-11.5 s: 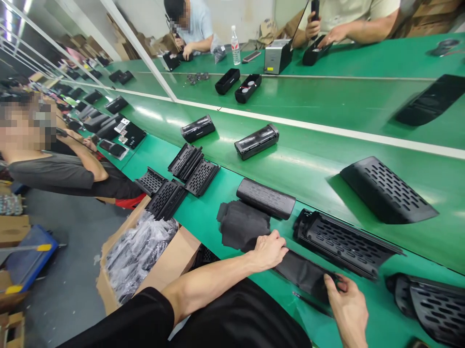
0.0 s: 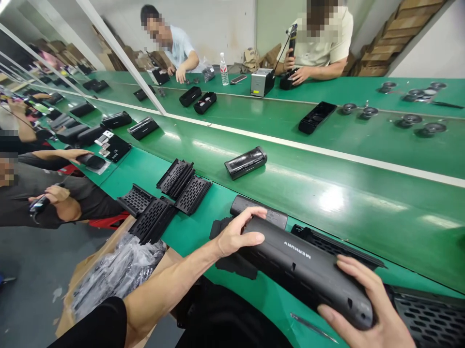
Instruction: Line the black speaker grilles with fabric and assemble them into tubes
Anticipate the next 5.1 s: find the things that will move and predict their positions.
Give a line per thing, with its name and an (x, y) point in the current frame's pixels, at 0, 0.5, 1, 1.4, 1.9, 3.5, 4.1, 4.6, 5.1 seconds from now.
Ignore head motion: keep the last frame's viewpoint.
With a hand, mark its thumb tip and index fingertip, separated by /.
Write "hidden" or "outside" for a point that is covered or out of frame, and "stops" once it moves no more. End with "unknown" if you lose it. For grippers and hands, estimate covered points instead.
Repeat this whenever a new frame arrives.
black curved speaker grille: (305, 271) (376, 253) (454, 234) stops
black fabric sheet: (231, 246) (231, 246) (231, 246) (230, 252) (221, 262) (365, 278) (343, 313) (346, 321) outside
black curved speaker grille: (339, 246) (339, 246) (339, 246) (339, 246) (339, 246) (347, 249) (325, 275) (325, 286) (338, 299)
left hand: (263, 238)/(266, 213) (245, 245)/(245, 253) (229, 255)/(230, 259) (218, 250)/(222, 252) (254, 275)/(260, 248) (316, 235)/(311, 230) (296, 248)/(293, 243) (298, 254)/(295, 249) (296, 276)/(301, 246)

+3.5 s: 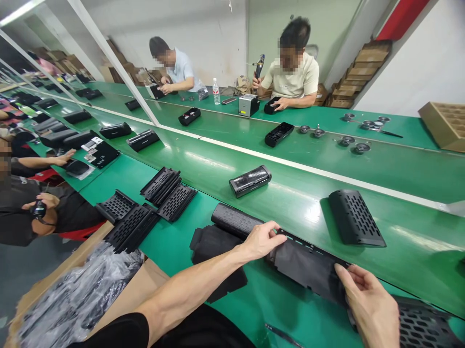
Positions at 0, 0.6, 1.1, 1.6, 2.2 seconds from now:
black fabric sheet: (307, 268) (275, 287) (277, 294) (275, 298) (285, 298)
black curved speaker grille: (312, 253) (291, 277) (291, 288) (295, 295) (298, 294)
left hand: (285, 240)/(281, 236) (264, 251)/(264, 247) (264, 256)/(265, 252) (259, 274)/(268, 248) (260, 275)/(268, 249)
right hand: (338, 265)/(346, 271) (315, 286)/(324, 287) (324, 305)/(332, 296) unknown

